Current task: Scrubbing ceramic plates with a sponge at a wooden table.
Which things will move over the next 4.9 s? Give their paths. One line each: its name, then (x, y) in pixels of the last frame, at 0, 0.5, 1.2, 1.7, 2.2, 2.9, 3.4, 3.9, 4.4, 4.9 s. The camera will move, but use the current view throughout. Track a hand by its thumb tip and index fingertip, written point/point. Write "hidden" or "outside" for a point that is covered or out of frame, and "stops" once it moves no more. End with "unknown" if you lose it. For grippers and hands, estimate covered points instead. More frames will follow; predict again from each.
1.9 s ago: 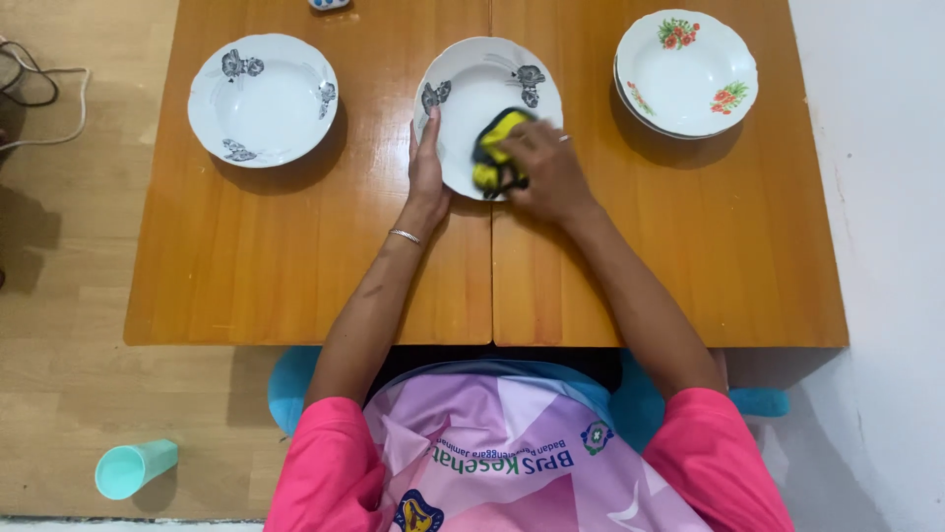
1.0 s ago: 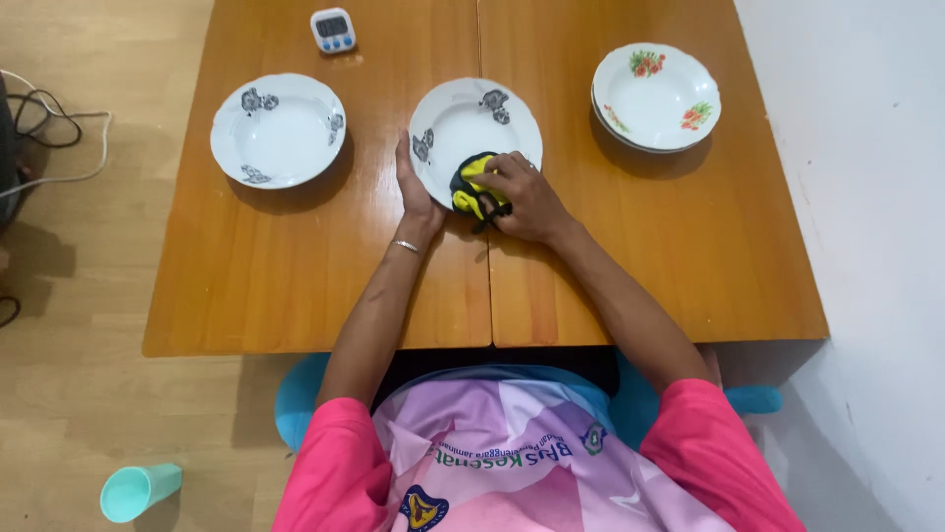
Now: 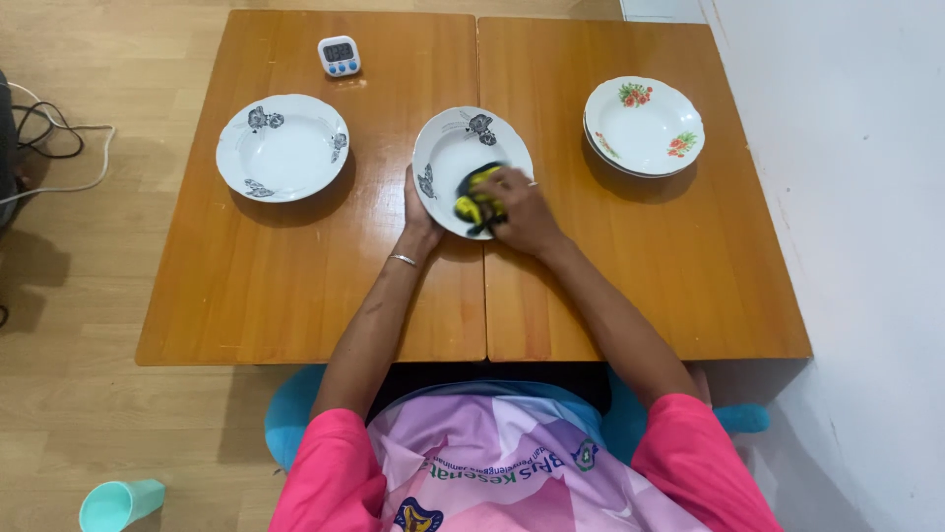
white plate with black floral pattern: (472, 171) (476, 171) (493, 163) stops
yellow and black sponge cloth: (480, 198) (502, 182) (495, 191) (483, 205) (489, 200) (492, 193) (480, 207) (479, 206) (490, 193) (515, 176)
left hand: (415, 158)/(449, 147) (406, 150)/(449, 139) (479, 168)/(471, 162) (470, 179)/(468, 173) (469, 180)/(465, 173) (469, 179)/(466, 174) (467, 177)/(466, 174) (463, 165)/(468, 168) (461, 164)/(461, 170) (465, 175)/(464, 174)
right hand: (495, 217)/(475, 193) (512, 197)/(501, 174) (503, 210)/(495, 178) (492, 222)/(482, 187) (504, 217)/(491, 185) (508, 215)/(495, 179) (492, 223)/(475, 190) (488, 222)/(475, 190) (509, 217)/(489, 176) (524, 201)/(516, 160)

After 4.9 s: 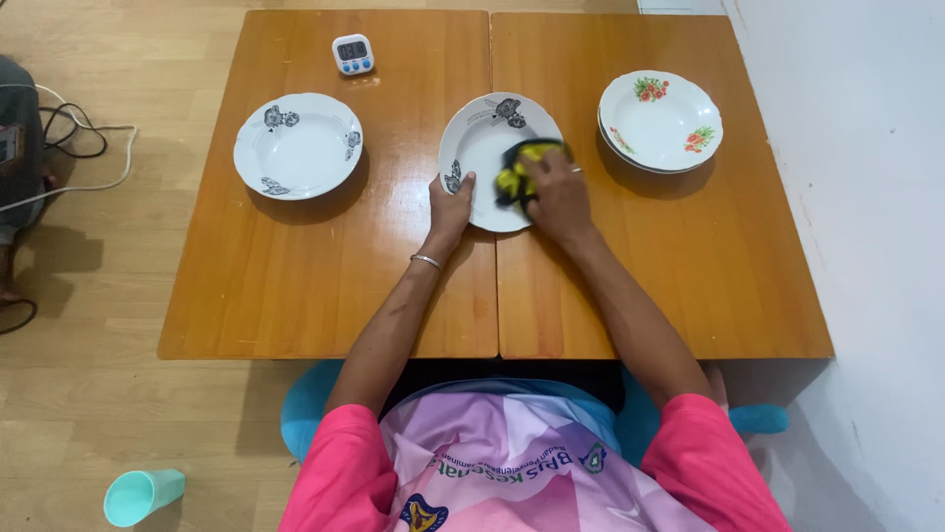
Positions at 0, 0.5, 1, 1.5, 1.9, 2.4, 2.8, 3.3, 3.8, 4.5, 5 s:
yellow and black sponge cloth: (523, 173) (531, 162) (502, 192) (510, 175) (501, 179) (517, 170) (522, 166) (506, 185) (484, 204) (523, 185) (533, 176)
left hand: (474, 173)/(472, 172) (472, 161)/(473, 152) (473, 168)/(457, 153) (469, 165)/(463, 153) (477, 172)/(467, 155) (480, 174)/(468, 157) (483, 169)/(476, 161) stops
right hand: (532, 198)/(524, 157) (537, 189)/(527, 155) (520, 212)/(500, 178) (522, 198)/(510, 162) (520, 201)/(502, 169) (535, 191)/(521, 153) (535, 192)/(526, 153) (517, 211)/(511, 168) (504, 224)/(482, 191) (531, 202)/(518, 185) (541, 195)/(528, 186)

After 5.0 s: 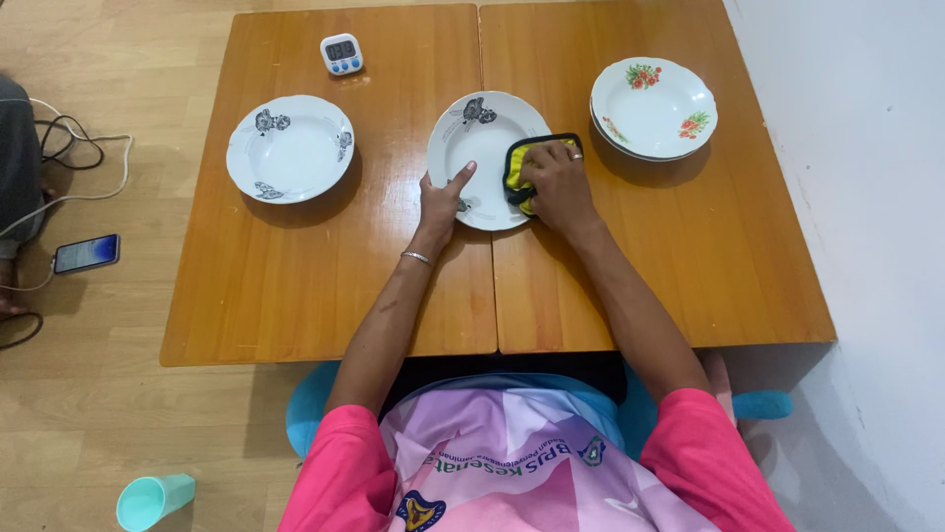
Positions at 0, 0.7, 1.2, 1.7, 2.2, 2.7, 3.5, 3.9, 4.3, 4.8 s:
yellow and black sponge cloth: (527, 171) (478, 214) (485, 214) (494, 203) (499, 193) (482, 215) (480, 213) (482, 210) (482, 225) (494, 204)
left hand: (475, 164)/(468, 159) (466, 162)/(465, 158) (472, 165)/(467, 158) (436, 147)/(459, 140) (456, 152)/(448, 143) (473, 161)/(457, 143) (464, 163)/(453, 145) (463, 162)/(453, 143) (475, 168)/(451, 138) (450, 152)/(449, 137)
right hand: (536, 189)/(523, 181) (494, 227)/(470, 215) (503, 227)/(488, 219) (512, 221)/(498, 214) (506, 213)/(492, 204) (490, 223)/(476, 201) (492, 224)/(475, 208) (495, 220)/(474, 204) (496, 229)/(476, 208) (518, 215)/(500, 210)

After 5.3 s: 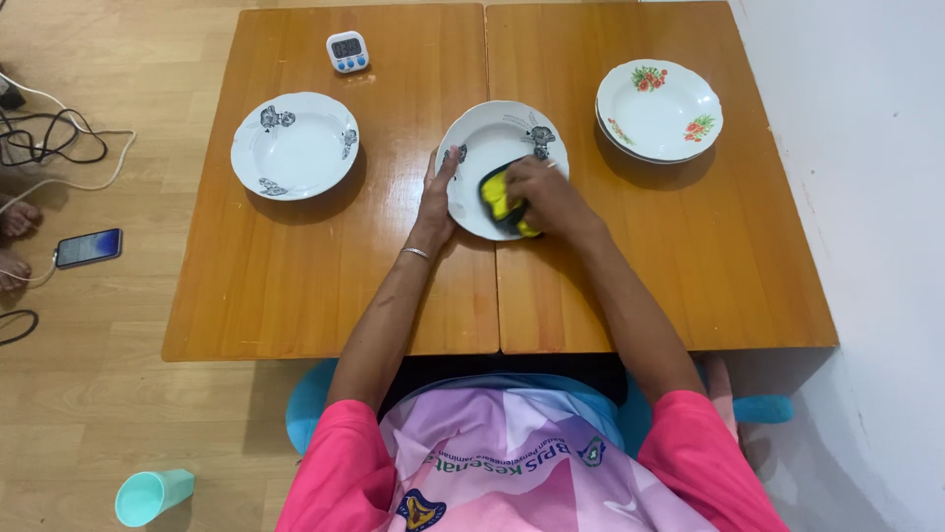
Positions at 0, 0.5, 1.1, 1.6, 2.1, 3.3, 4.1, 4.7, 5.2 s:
yellow and black sponge cloth: (505, 197) (522, 184) (498, 211) (485, 209) (515, 187) (491, 199) (500, 202) (523, 181) (495, 190)
left hand: (454, 150)/(461, 141) (478, 163)/(457, 148) (497, 172)/(478, 147) (462, 154)/(466, 142) (437, 143)/(475, 136) (441, 148)/(468, 142) (463, 157)/(469, 143) (502, 181)/(473, 143) (509, 188)/(481, 145)
right hand: (527, 213)/(513, 207) (533, 196)/(520, 191) (511, 218)/(490, 202) (502, 218)/(487, 210) (524, 193)/(513, 190) (505, 213)/(493, 206) (514, 213)/(500, 203) (527, 185)/(521, 176) (505, 201)/(493, 190)

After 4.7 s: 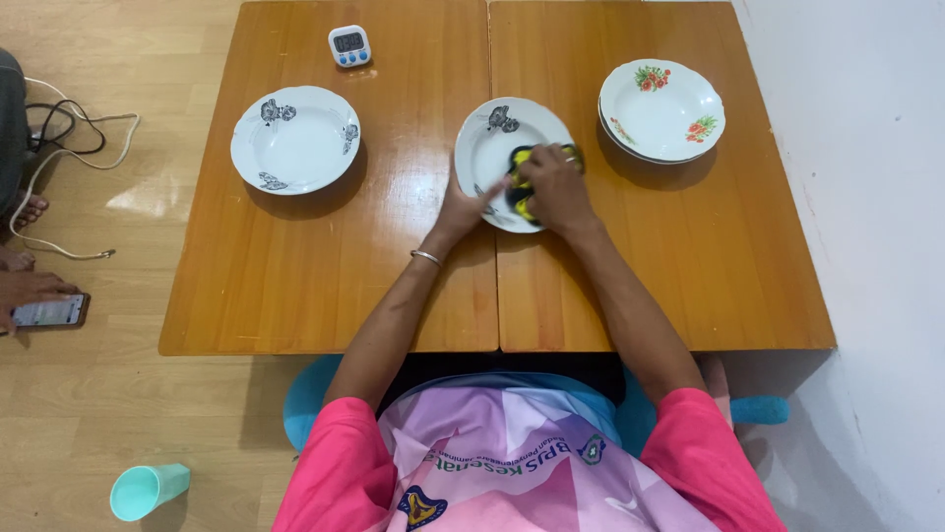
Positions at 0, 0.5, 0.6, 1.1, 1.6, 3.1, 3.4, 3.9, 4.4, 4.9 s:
yellow and black sponge cloth: (527, 180) (499, 189) (502, 194) (531, 181) (525, 181) (525, 176) (494, 196) (517, 182) (531, 174) (516, 184)
left hand: (507, 180)/(478, 141) (513, 187)/(486, 144) (470, 162)/(471, 142) (476, 157)/(472, 148) (504, 174)/(475, 137) (464, 151)/(474, 140) (470, 160)/(473, 144) (471, 153)/(470, 144) (481, 158)/(472, 148) (498, 168)/(486, 145)
right hand: (531, 185)/(526, 176) (509, 200)/(497, 189) (517, 205)/(503, 196) (541, 187)/(530, 176) (524, 185)/(521, 178) (536, 188)/(524, 181) (513, 211)/(498, 198) (533, 195)/(521, 192) (543, 195)/(529, 191) (531, 197)/(515, 183)

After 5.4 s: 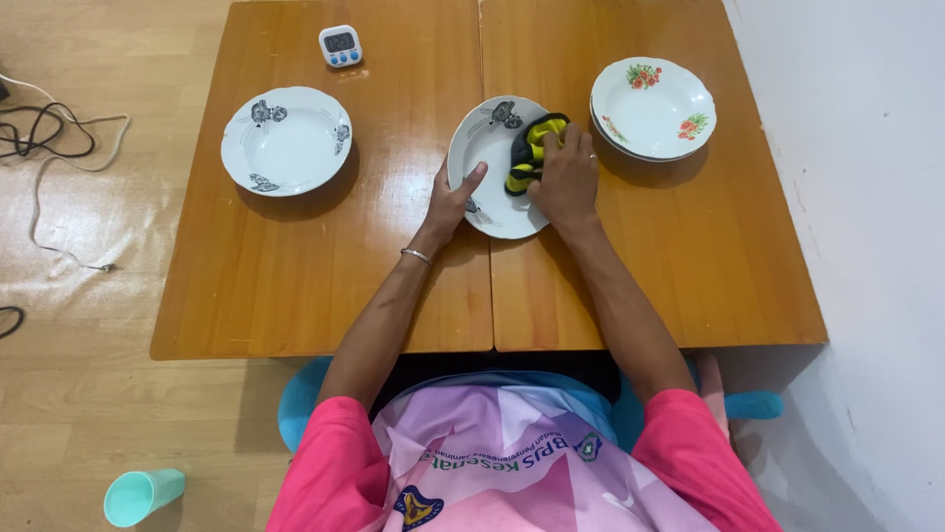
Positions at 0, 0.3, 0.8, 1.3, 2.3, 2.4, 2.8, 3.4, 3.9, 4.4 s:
white plate with black floral pattern: (506, 167) (509, 165) (444, 121) (491, 92) (479, 68) (475, 69) (620, 55) stops
white plate with black floral pattern: (286, 140) (286, 140) (286, 140) (286, 140) (286, 140) (286, 140) (286, 140) (395, 102) (406, 108) (429, 127)
yellow and black sponge cloth: (532, 152) (471, 177) (524, 206) (437, 226) (437, 226) (437, 226) (437, 226) (437, 226) (437, 226) (529, 170)
left hand: (484, 166)/(480, 147) (472, 168)/(477, 154) (379, 139)/(396, 123) (425, 87)/(421, 78) (433, 63)/(413, 47) (434, 61)/(411, 52) (363, 60)/(337, 48) (374, 137)/(344, 117) (373, 124)/(348, 112) (383, 119)/(374, 111)
right hand: (541, 182)/(548, 143) (486, 208)/(470, 171) (532, 227)/(530, 183) (552, 90)/(563, 51) (529, 62)/(537, 19) (505, 49)/outside (414, 90)/(420, 88) (443, 109)/(457, 86) (458, 121)/(473, 101) (540, 175)/(537, 147)

